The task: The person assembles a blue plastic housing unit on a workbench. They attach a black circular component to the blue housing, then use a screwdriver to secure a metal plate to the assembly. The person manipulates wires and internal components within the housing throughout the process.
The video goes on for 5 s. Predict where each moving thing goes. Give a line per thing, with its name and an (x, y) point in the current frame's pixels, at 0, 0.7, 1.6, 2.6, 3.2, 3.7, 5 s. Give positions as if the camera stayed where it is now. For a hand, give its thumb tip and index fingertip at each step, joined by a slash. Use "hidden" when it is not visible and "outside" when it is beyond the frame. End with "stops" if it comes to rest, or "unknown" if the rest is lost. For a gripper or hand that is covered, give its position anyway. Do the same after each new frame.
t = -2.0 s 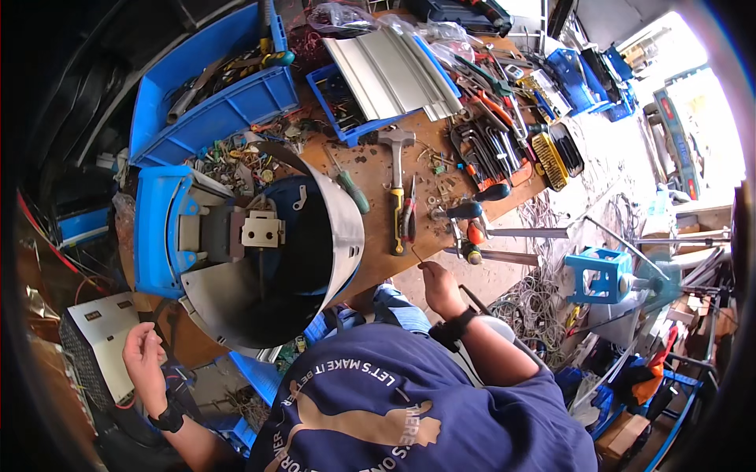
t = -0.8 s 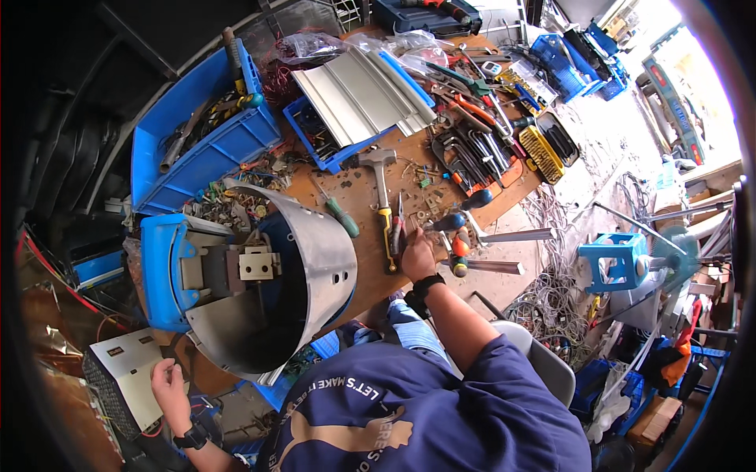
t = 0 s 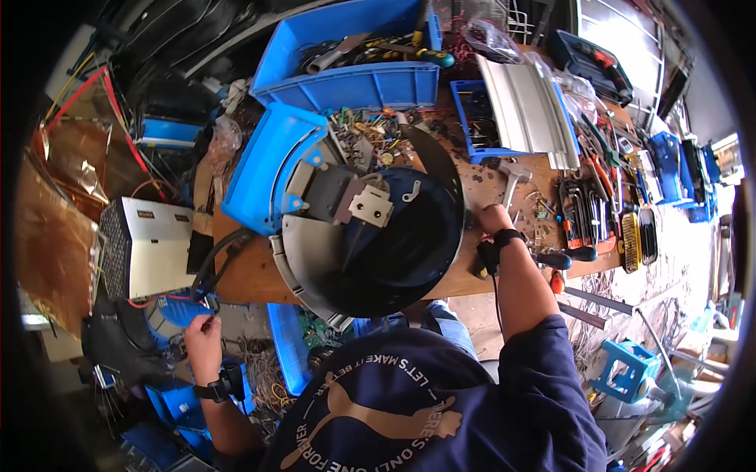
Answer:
green-handled screwdriver: (470, 218) hidden (383, 228) hidden hidden hidden hidden
left hand: (215, 321)/(212, 321) (215, 333)/(212, 335) (257, 281)/(256, 279) (295, 333)/(292, 332) (308, 333)/(305, 331) stops
right hand: (477, 220)/(483, 220) (468, 213)/(475, 216) (457, 244)/(465, 224) (454, 254)/(449, 250) (432, 257)/(429, 254) (431, 257)/(427, 254) (430, 251)/(428, 254)

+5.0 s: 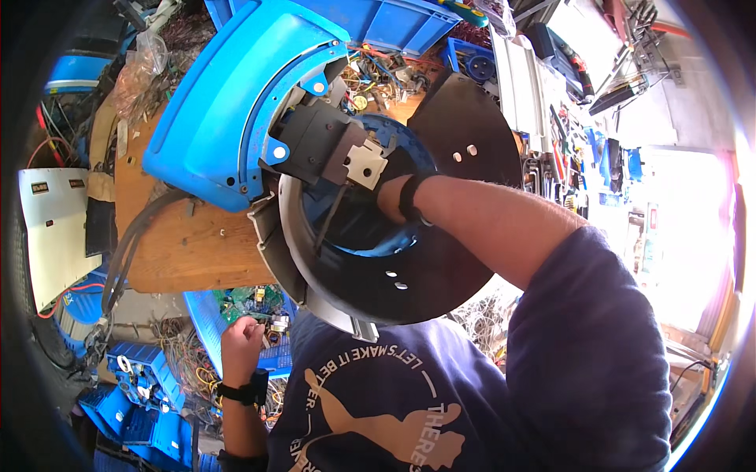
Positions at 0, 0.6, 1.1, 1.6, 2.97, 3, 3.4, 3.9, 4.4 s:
left hand: (261, 328)/(255, 329) (290, 301)/(288, 299) (292, 300)/(291, 295) (287, 279)/(282, 295) (302, 281)/(295, 304) (302, 281)/(295, 304) (303, 282)/(298, 303) (310, 282)/(302, 300) (326, 278)/(313, 301)
right hand: (408, 218)/(403, 220) (400, 217)/(396, 208) (406, 211)/(410, 206) (405, 205)/(395, 200) (396, 216)/(395, 203) (395, 216)/(395, 202) (405, 215)/(400, 205) (406, 221)/(400, 214) (411, 211)/(414, 204)

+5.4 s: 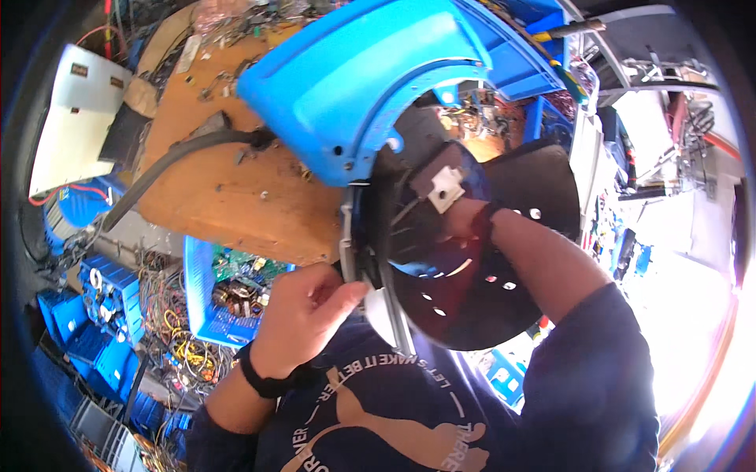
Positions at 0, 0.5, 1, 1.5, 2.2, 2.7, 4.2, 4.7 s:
green-handled screwdriver: hidden hidden hidden hidden hidden (538, 265) (561, 313) (535, 268)
curved metal housing with blue cover: (413, 192) (412, 189) (406, 188) (405, 189) (406, 188) (400, 177) (379, 163) (379, 168)
left hand: (365, 290)/(338, 306) (352, 273)/(348, 230) (380, 268)/(368, 239) (373, 268)/(367, 252) (368, 260)/(356, 253) (380, 236)/(350, 233) (213, 203)/(207, 201) (284, 261)/(279, 266)
right hand: (446, 243)/(451, 235) (442, 248)/(440, 235) (439, 255)/(443, 241) (439, 243)/(439, 226) (448, 240)/(453, 235) (541, 256)/(537, 236) (515, 297)/(500, 301) (498, 267)/(499, 262)

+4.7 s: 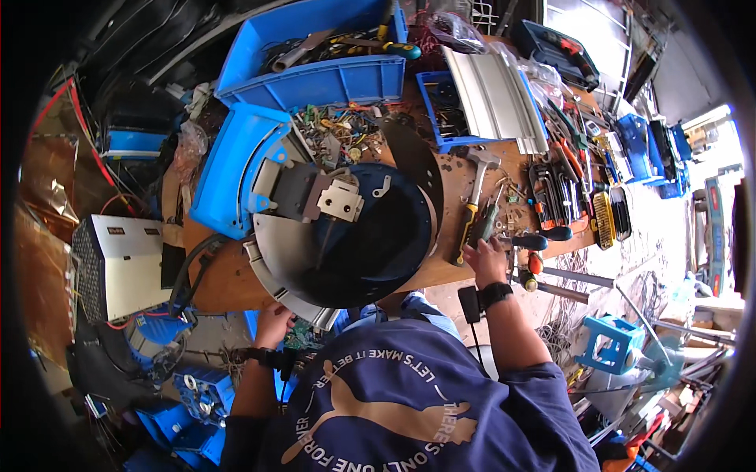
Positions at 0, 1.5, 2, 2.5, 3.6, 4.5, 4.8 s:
curved metal housing with blue cover: (324, 215) (322, 216) (321, 214) (321, 203) (307, 211) (316, 206) (317, 202)
round blue base with slotted metal plate: (376, 224) (375, 233) (379, 227) (379, 228) (402, 221) (379, 210) (382, 205)
left hand: (293, 307)/(293, 312) (343, 288)/(348, 284) (334, 289)/(353, 286) (321, 284)/(344, 291) (308, 283)/(331, 283) (300, 266)/(309, 257) (293, 265)/(298, 259)
right hand: (481, 239)/(485, 234) (409, 265)/(409, 258) (421, 252)/(427, 251) (418, 255)/(420, 248) (437, 225)/(447, 224) (449, 222)/(455, 217) (452, 216)/(458, 211)

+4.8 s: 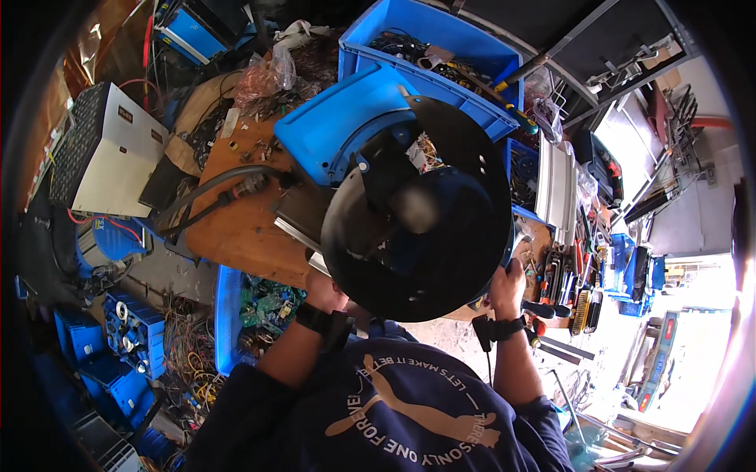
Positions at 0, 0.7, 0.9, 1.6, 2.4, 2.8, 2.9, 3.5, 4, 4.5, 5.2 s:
curved metal housing with blue cover: (396, 203) (398, 193) (397, 203) (397, 208) (343, 126) stops
round blue base with slotted metal plate: (458, 236) (487, 229) (501, 210) (480, 156) (544, 141) (561, 124) (558, 126) (549, 179) (516, 206) (461, 222) (340, 147)
left hand: (331, 250)/(340, 246) (317, 247)/(334, 243) (310, 248)/(330, 247) (307, 253)/(320, 252) (276, 264)/(285, 263) (188, 236)/(188, 220) (218, 215)/(223, 190) (516, 283)/(503, 221) (458, 241)/(443, 202) (381, 263)/(387, 234) (187, 258)/(196, 213)
right hand: (500, 268)/(503, 265) (525, 220)/(532, 217) (524, 207)/(530, 199) (524, 167)/(522, 158) (607, 163)/(615, 173) (619, 189)/(619, 199) (615, 202)/(613, 205) (567, 239)/(563, 231) (554, 249)/(547, 239) (532, 234)/(521, 225) (550, 255)/(546, 238)

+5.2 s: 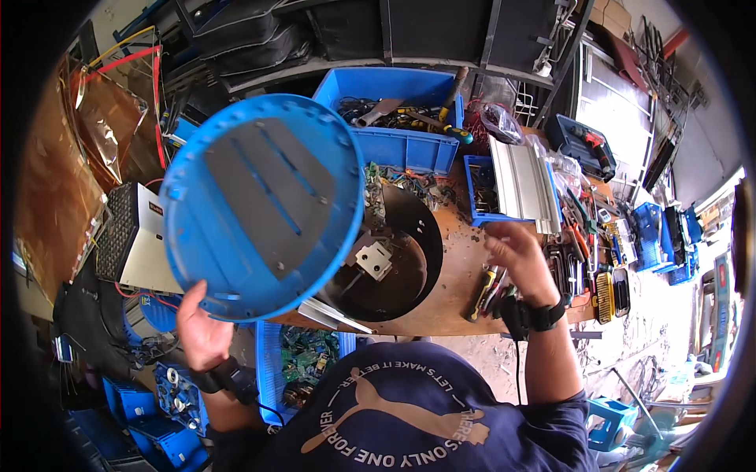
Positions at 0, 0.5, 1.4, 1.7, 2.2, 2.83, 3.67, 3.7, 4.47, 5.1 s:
green-handled screwdriver: (507, 294) (507, 294) (507, 294) (507, 294) (507, 294) (510, 293) (550, 246) (550, 237) (343, 161) (343, 163)
round blue base with slotted metal plate: (263, 208) (203, 217) (364, 254) stops
left hand: (199, 283)/(205, 260) (162, 299)/(165, 281) (298, 300)/(305, 283) (304, 301)/(312, 285) (297, 297)/(306, 287) (321, 304)/(327, 307) (298, 314)/(297, 318) (296, 310)/(295, 316) (289, 274)/(270, 257) (320, 231)/(304, 221)
right hand: (489, 243)/(488, 229) (483, 284)/(483, 274) (484, 302)/(484, 291) (480, 307)/(481, 297) (481, 318)/(486, 313) (494, 311)/(514, 300) (564, 284)/(567, 265) (576, 271)/(578, 253) (340, 134)/(362, 121) (336, 143)/(360, 129)

